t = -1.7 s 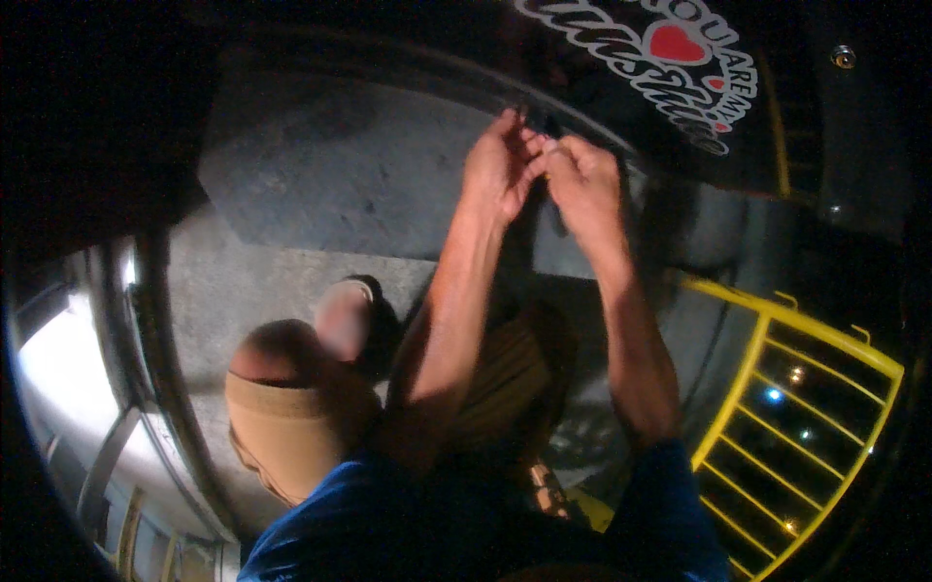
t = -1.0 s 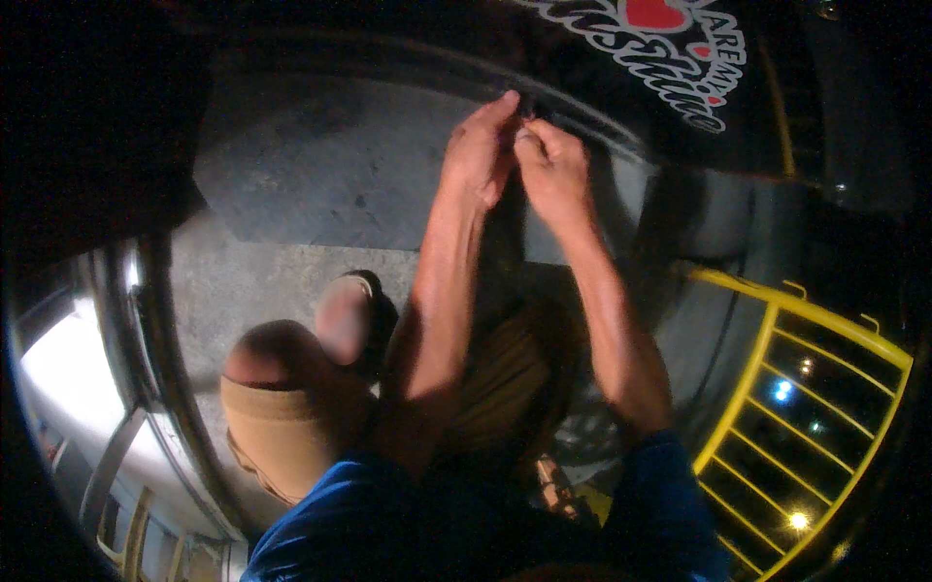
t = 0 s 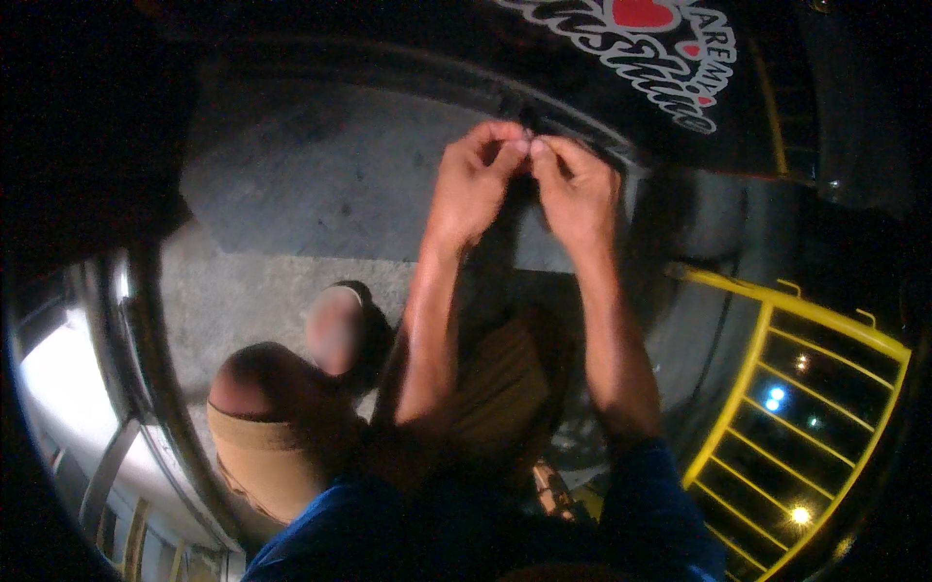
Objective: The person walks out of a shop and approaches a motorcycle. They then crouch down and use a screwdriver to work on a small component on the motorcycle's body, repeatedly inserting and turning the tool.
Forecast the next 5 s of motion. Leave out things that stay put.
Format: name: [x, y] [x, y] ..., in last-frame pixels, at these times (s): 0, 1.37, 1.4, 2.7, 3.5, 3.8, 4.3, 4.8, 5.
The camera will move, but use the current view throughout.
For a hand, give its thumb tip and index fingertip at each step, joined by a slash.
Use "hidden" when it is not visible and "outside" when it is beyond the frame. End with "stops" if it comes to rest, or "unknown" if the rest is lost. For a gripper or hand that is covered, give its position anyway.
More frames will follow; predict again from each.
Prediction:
small metal part with wire clip: [530, 137] [527, 143] [526, 144] [515, 149] [520, 148] [528, 146] [523, 139] stops
left hand: [526, 140]/[526, 140] [520, 143]/[524, 148] [520, 143]/[524, 149] [507, 151]/[504, 148] [512, 151]/[506, 152] [520, 153]/[521, 150] [519, 143]/[521, 137] stops
right hand: [539, 143]/[539, 140] [539, 124]/[532, 128] [539, 125]/[532, 129] [526, 148]/[531, 154] [523, 150]/[525, 162] [530, 158]/[533, 170] [537, 161]/[537, 153] [534, 137]/[532, 119] [529, 136]/[530, 119]

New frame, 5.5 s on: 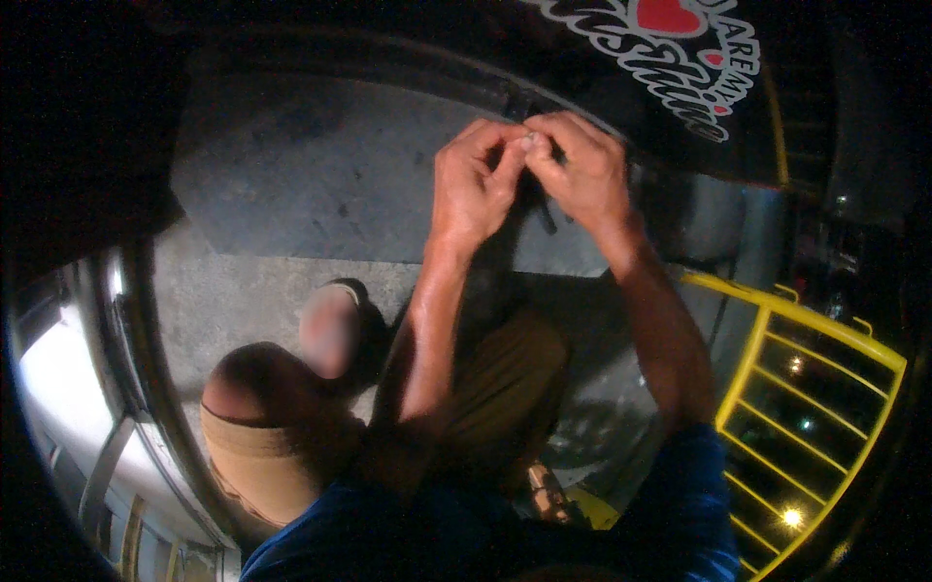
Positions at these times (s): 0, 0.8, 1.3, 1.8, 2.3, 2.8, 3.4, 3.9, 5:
pliers with black and yellow handles: [543, 204] [546, 180] [580, 167] [578, 159] [585, 161] [582, 172] [575, 172] [580, 169] [581, 160]
right hand: [532, 135]/[535, 123] [543, 201]/[555, 191] [566, 196]/[586, 197] [569, 188]/[585, 181] [579, 187]/[594, 191] [566, 206]/[585, 204] [562, 200]/[578, 201] [575, 195]/[589, 206] [580, 193]/[594, 188]

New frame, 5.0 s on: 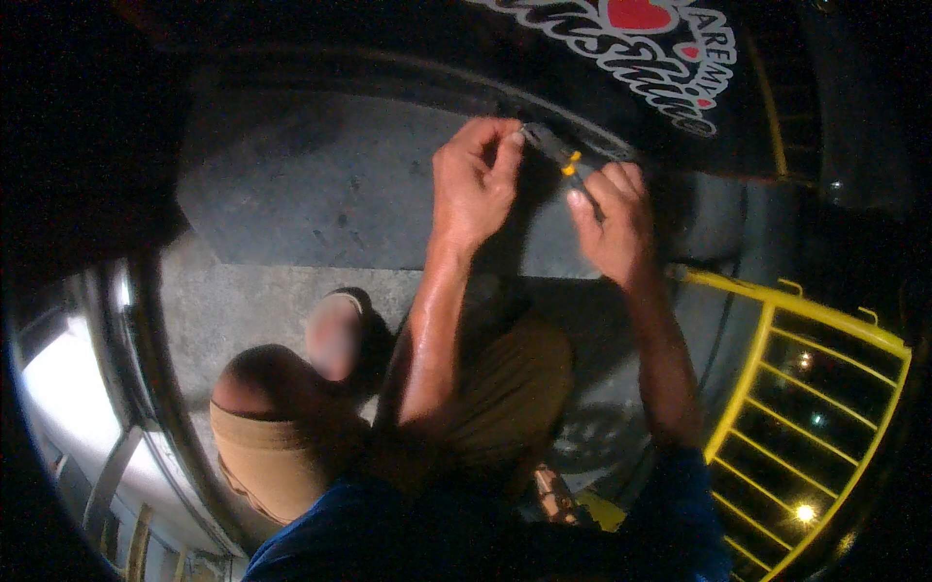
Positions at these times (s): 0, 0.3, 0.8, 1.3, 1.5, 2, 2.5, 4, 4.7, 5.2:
pliers with black and yellow handles: [571, 163] [574, 165] [575, 166] [578, 163] [542, 189] [533, 196] stops
small metal part with wire clip: [521, 129] [522, 129] [527, 127] [521, 128] [528, 135] [529, 148] [528, 147] [496, 145] [507, 152] [507, 156]
left hand: [514, 138]/[512, 133] [514, 138]/[513, 132] [518, 137]/[516, 133] [514, 136]/[517, 131] [524, 138]/[527, 136] [522, 148]/[530, 146] [520, 148]/[526, 150] [488, 150]/[498, 158] [512, 162]/[506, 157] [500, 168]/[498, 162]
right hand: [573, 196]/[586, 190] [575, 193]/[590, 193] [570, 193]/[590, 202] [575, 193]/[590, 198] [544, 211]/[557, 209] [542, 151]/[535, 147] [547, 152]/[540, 159] [500, 136]/[498, 141] [507, 136]/[508, 145] [524, 154]/[520, 138]

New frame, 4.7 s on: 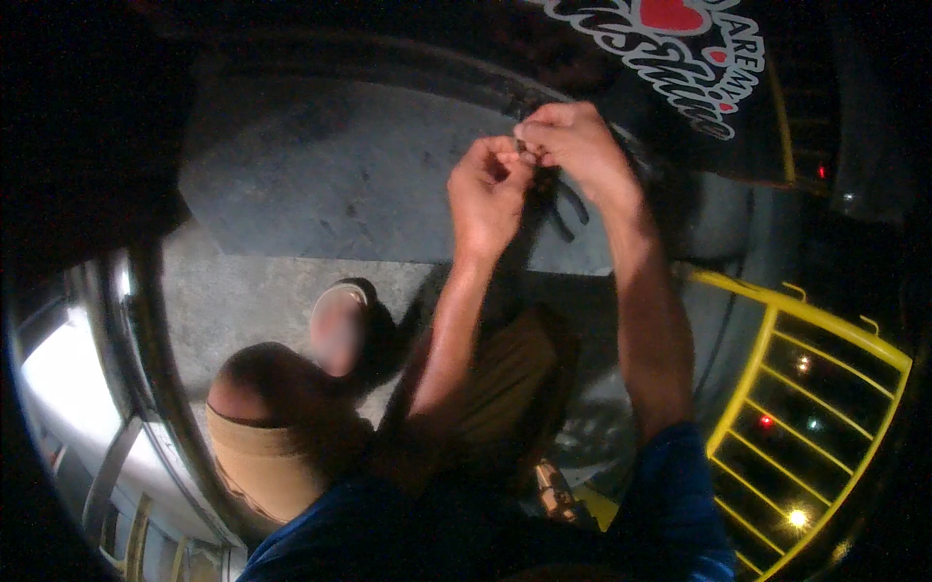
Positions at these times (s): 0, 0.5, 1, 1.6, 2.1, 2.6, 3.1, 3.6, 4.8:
pliers with black and yellow handles: [553, 186] [553, 186] [553, 186] [553, 186] [553, 187] [580, 186] [576, 161] [577, 154] [583, 167]
small metal part with wire clip: [521, 144] [522, 149] [532, 140] [535, 139] [535, 132] [537, 131] [540, 132] [533, 123] [542, 132]
left hand: [526, 155]/[519, 150] [514, 160]/[512, 154] [527, 147]/[524, 142] [523, 136]/[523, 134] [525, 136]/[530, 134] [528, 136]/[526, 133] [532, 137]/[531, 131] [526, 129]/[523, 128] [533, 134]/[532, 133]
right hand: [521, 128]/[522, 137] [540, 147]/[535, 131] [546, 145]/[544, 126] [546, 135]/[552, 130] [550, 211]/[562, 201] [558, 197]/[569, 205] [558, 183]/[580, 178] [567, 169]/[583, 164] [575, 181]/[589, 181]

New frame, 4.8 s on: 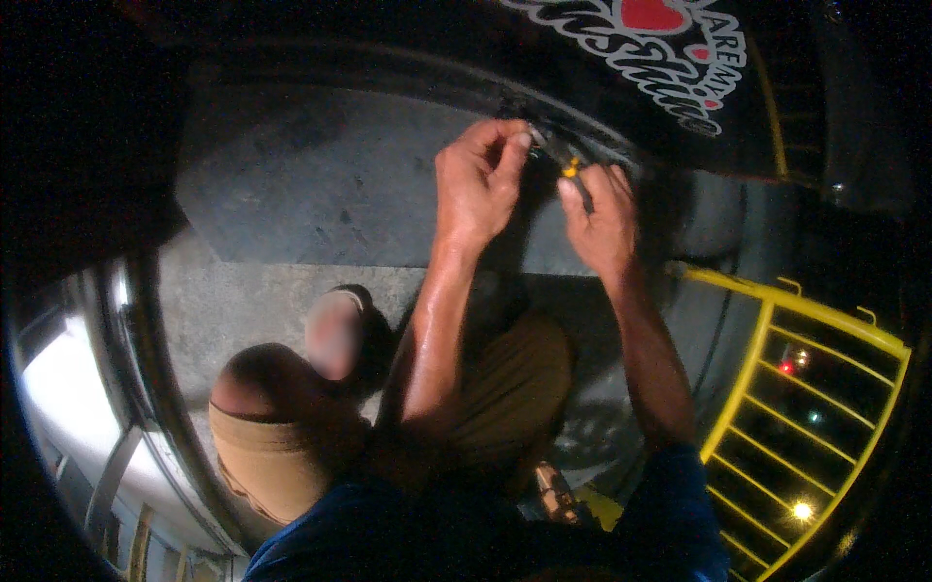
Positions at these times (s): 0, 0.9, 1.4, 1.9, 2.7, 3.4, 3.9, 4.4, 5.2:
pliers with black and yellow handles: [571, 169] [547, 195] stops
left hand: [521, 138]/[521, 136] [522, 145]/[523, 137] [519, 159]/[517, 150] [510, 153]/[524, 149] [518, 151]/[514, 143] [515, 158]/[516, 158] [519, 149]/[520, 149] [516, 149]/[522, 145] [516, 131]/[517, 135]
right hand: [564, 183]/[578, 183] [540, 208]/[558, 197] [547, 147]/[547, 142] [531, 155]/[534, 156] [535, 147]/[527, 148] [539, 142]/[544, 137] [548, 135]/[551, 130] [525, 170]/[533, 169] [542, 225]/[562, 211]

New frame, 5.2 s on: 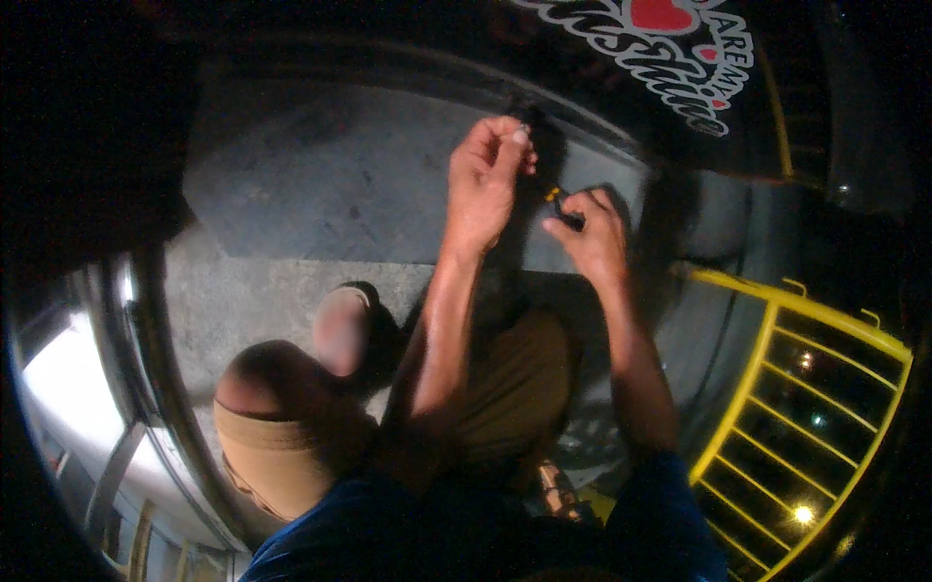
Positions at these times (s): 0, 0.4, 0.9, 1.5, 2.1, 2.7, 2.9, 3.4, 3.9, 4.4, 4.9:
pliers with black and yellow handles: [555, 196] [583, 174] [579, 148] [575, 146] [580, 147] [587, 156] [587, 159] [591, 159] [594, 156] [590, 152] [585, 155]
right hand: [550, 223]/[570, 210] [576, 206]/[590, 210] [568, 182]/[591, 173] [573, 176]/[590, 172] [575, 174]/[594, 168] [583, 187]/[603, 173] [581, 191]/[602, 179] [584, 190]/[605, 184] [593, 188]/[611, 175] [592, 184]/[611, 180] [592, 178]/[609, 177]

